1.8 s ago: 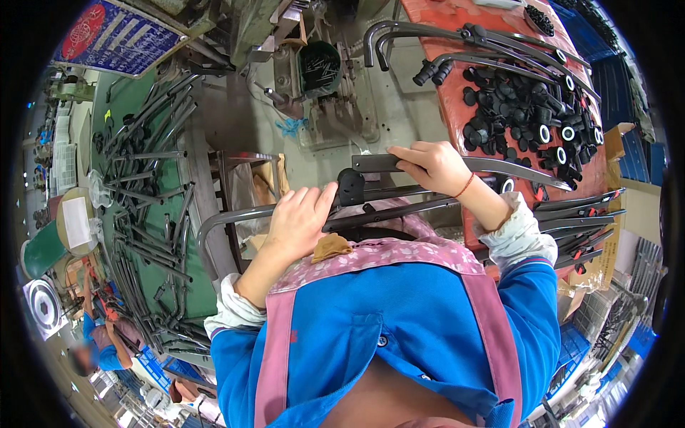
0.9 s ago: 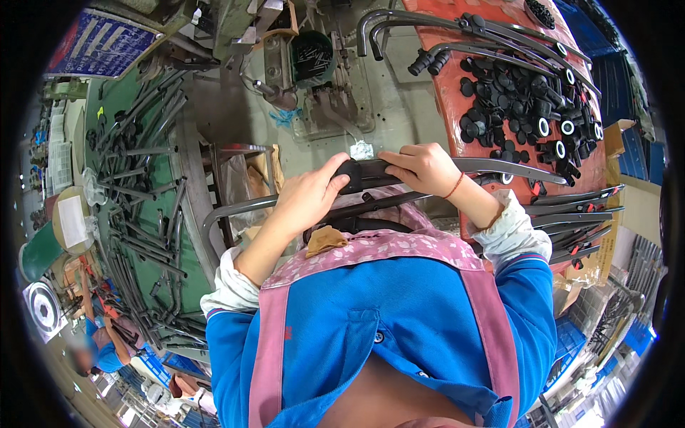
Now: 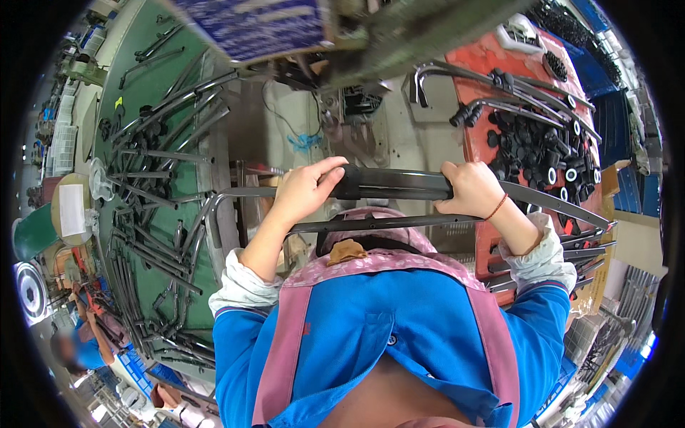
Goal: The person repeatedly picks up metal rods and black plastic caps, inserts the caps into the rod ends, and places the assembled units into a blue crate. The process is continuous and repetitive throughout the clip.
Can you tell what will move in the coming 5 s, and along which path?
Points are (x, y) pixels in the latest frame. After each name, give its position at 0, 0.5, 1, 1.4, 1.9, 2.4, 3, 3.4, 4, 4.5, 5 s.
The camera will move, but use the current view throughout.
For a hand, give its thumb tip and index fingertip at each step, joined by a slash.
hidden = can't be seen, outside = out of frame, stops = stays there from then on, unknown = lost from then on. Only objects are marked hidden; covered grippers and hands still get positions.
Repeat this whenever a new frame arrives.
folding metal tube frame assembly: (396, 193) (366, 132) (373, 130) (380, 128) (381, 133) (379, 138) (372, 131) (373, 135) (367, 164) (409, 204) (433, 208)
flat curved metal bar: (487, 187) (469, 136) (466, 122) (466, 124) (465, 125) (458, 130) (457, 137) (465, 145) (476, 176) (495, 202) (488, 203)
left hand: (342, 172)/(342, 162) (303, 101)/(303, 104) (315, 103)/(305, 111) (319, 101)/(309, 105) (323, 103)/(317, 102) (325, 110)/(325, 105) (293, 130)/(293, 110) (291, 123)/(290, 114) (269, 155)/(277, 136) (355, 208)/(353, 177) (386, 212)/(383, 176)
right hand: (441, 201)/(455, 181) (424, 149)/(430, 118) (430, 149)/(423, 106) (430, 157)/(426, 103) (423, 161)/(430, 118) (418, 161)/(410, 114) (420, 157)/(407, 109) (418, 159)/(405, 112) (414, 194)/(400, 144) (439, 214)/(432, 184) (483, 146)/(487, 138)

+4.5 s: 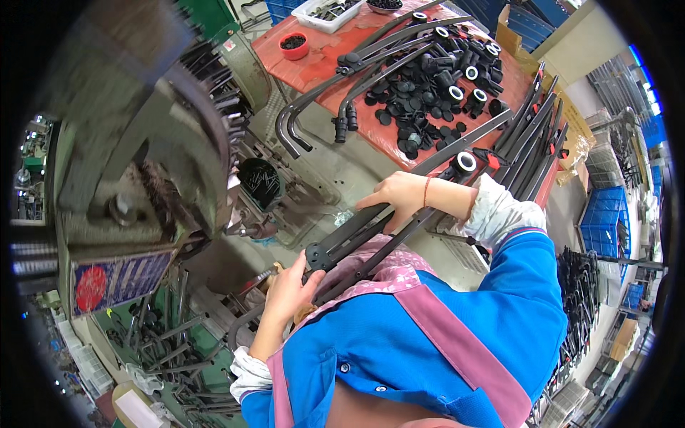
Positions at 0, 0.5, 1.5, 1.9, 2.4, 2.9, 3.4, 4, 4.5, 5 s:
folding metal tube frame assembly: (359, 235) (381, 218) (385, 222) (395, 207) (382, 224) (388, 217) (392, 202) (399, 61) (395, 54) hidden
flat curved metal bar: (423, 169) (421, 167) (395, 185) (397, 182) (407, 179) (430, 164) (450, 150) (434, 24) (424, 28) hidden
round black plastic cap: hidden (383, 115) (341, 235) (342, 232) (347, 234) (350, 227) (349, 226) (378, 69) (380, 66) hidden
left hand: (322, 274)/(305, 251) (346, 258)/(324, 232) (352, 250)/(332, 223) (352, 250)/(330, 223) (355, 251)/(335, 226) (356, 249)/(336, 222) (353, 245)/(335, 217) (321, 223)/(297, 201) (323, 268)/(305, 258) (302, 310)/(288, 304)
right hand: (388, 221)/(364, 204) (385, 126)/(382, 118) (349, 228)/(347, 219) (350, 225)/(352, 216) (354, 226)/(357, 217) (351, 236)/(351, 224) (418, 211)/(378, 186) (422, 66)/(389, 46) (406, 60)/(385, 48) (236, 146)/(230, 142)

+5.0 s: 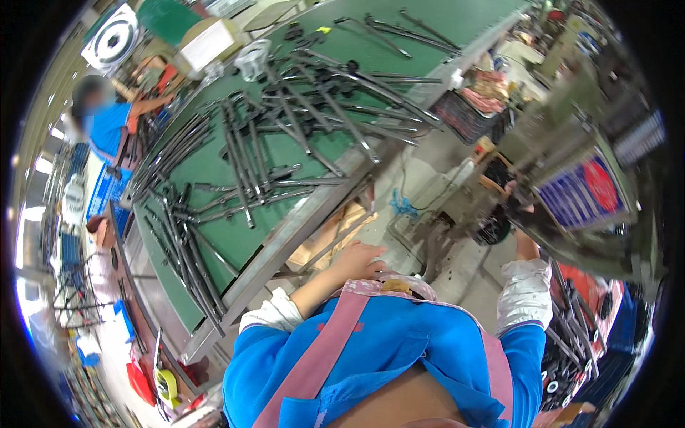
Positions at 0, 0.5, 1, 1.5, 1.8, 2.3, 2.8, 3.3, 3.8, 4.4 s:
bent metal rod with black hinge: (305, 139) (305, 139) (303, 148) (270, 58) (360, 77) (390, 196) (418, 237) (408, 247) (376, 229) (374, 182)
black plastic joint with white ring: hidden hidden hidden hidden hidden hidden (554, 371) (544, 370) (545, 382) (492, 259)
left hand: (383, 265)/(386, 249) (268, 208)/(266, 202) (297, 154)/(306, 145) (279, 61)/(284, 47) (355, 85)/(374, 66) (385, 201)/(417, 195) (416, 244)/(436, 233) (408, 253)/(414, 245) (417, 249)/(436, 237) (415, 221)/(440, 216)
right hand: (511, 195)/(514, 188) (505, 179)/(511, 183) (511, 182)/(515, 181) (493, 235)/(492, 231) (490, 231)/(490, 225) (481, 217)/(481, 216) (515, 318)/(512, 317) (540, 363)/(530, 378) (535, 391)/(539, 385) (472, 268)/(477, 258)

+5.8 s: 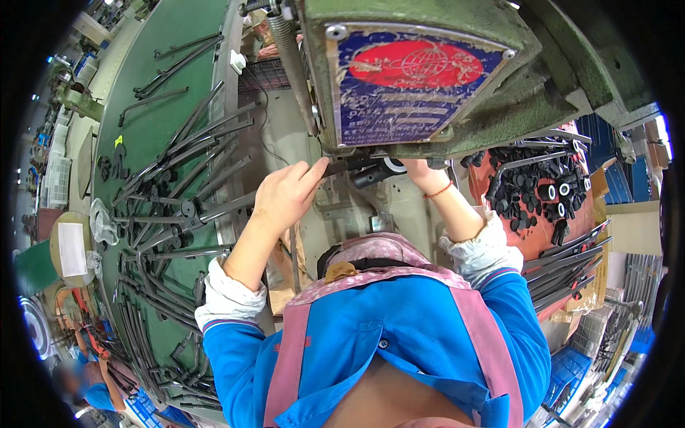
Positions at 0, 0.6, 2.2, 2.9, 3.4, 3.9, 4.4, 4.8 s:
bent metal rod with black hinge: (248, 201) (251, 202) (230, 242) (245, 277) (252, 268) stops
black plastic joint with white ring: (385, 168) (374, 171) (344, 217) (315, 195) (335, 202) (336, 205) (327, 207) (328, 206)
left hand: (316, 184)/(325, 164) (324, 187)/(329, 167) (285, 237)/(280, 216) (285, 260)/(274, 242) (293, 257)/(286, 240) (293, 256)/(287, 240) (292, 258)/(285, 244) (295, 255)/(289, 239)
right hand: (389, 154)/(384, 140) (386, 152)/(385, 145) (394, 117)/(392, 112) (347, 98)/(350, 96) (354, 93)/(351, 88) (354, 102)/(354, 97) stops

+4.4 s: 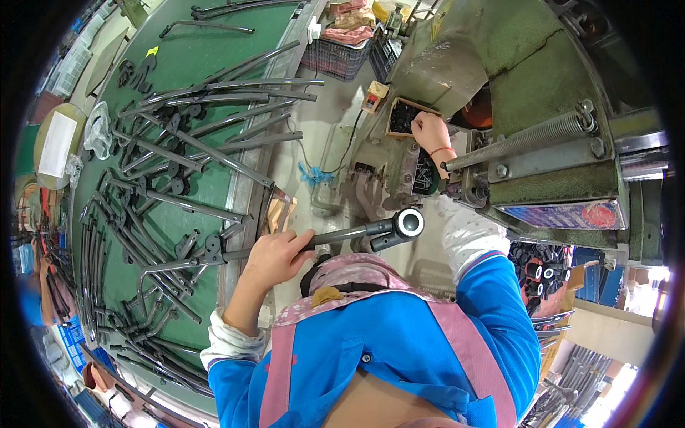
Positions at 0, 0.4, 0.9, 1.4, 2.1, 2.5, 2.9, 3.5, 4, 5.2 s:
bent metal rod with black hinge: (262, 249) (266, 246) (266, 246) (264, 240) (240, 238) (240, 205) (232, 189) (238, 169) (243, 176) (229, 197)
black plastic joint with white ring: (399, 228) (404, 228) (401, 223) (404, 232) (389, 273) (376, 265) (368, 267) (371, 269) (368, 263) (381, 264)
metal rod with linked arm: hidden hidden hidden hidden (179, 276) (179, 276) (179, 276) (179, 271) (171, 314) (233, 297)
bunch of bent metal rods: hidden hidden hidden hidden (146, 262) (146, 262) (129, 257) (115, 279) (115, 279) hidden
left hand: (311, 254)/(310, 237) (316, 252)/(315, 234) (312, 251)/(312, 232) (313, 250)/(315, 231) (297, 269)/(306, 249) (190, 310)/(185, 302) (193, 261)/(189, 264) (189, 262)/(180, 246) (220, 279)/(232, 256) (266, 267)/(288, 251)
right hand: (413, 123)/(416, 123) (415, 123)/(419, 122) (435, 144)/(434, 139) (434, 194)/(431, 187) (389, 280)/(381, 256) (383, 267)/(373, 251) (374, 268)/(363, 250) (377, 268)/(370, 249) (372, 258)/(361, 244) (374, 259)/(366, 238)

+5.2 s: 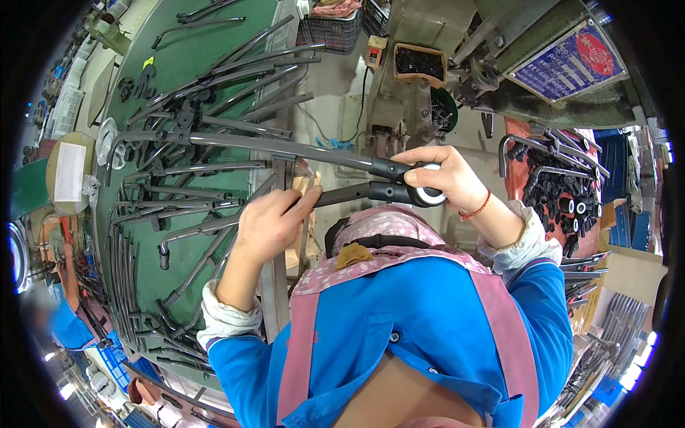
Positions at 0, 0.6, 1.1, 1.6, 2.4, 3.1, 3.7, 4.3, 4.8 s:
bent metal rod with black hinge: (252, 143) (255, 167) (280, 158) (318, 109) (324, 100) (321, 103) (310, 105) (299, 132) (324, 198)
black plastic joint with white ring: (415, 186) (409, 190) (429, 176) (469, 134) (444, 129) (447, 126) (453, 123) (479, 134) (459, 191)
metal rod with linked arm: (262, 212) (273, 204) (303, 178) (353, 116) (348, 103) (333, 116) (311, 124) (307, 149) (331, 208)
left hand: (297, 213)/(318, 189) (316, 208)/(339, 186) (289, 180)/(304, 151) (343, 127)/(375, 98) (335, 117)/(364, 91) (340, 126)/(368, 93) (318, 126)/(335, 95) (316, 152)/(334, 119) (340, 219)/(352, 185)
right hand: (407, 179)/(395, 164) (401, 182)/(388, 169) (420, 181)/(406, 157) (485, 118)/(478, 114) (458, 113)/(460, 101) (457, 106)/(458, 105) (465, 117)/(465, 116) (488, 128)/(482, 114) (413, 70)/(414, 67)

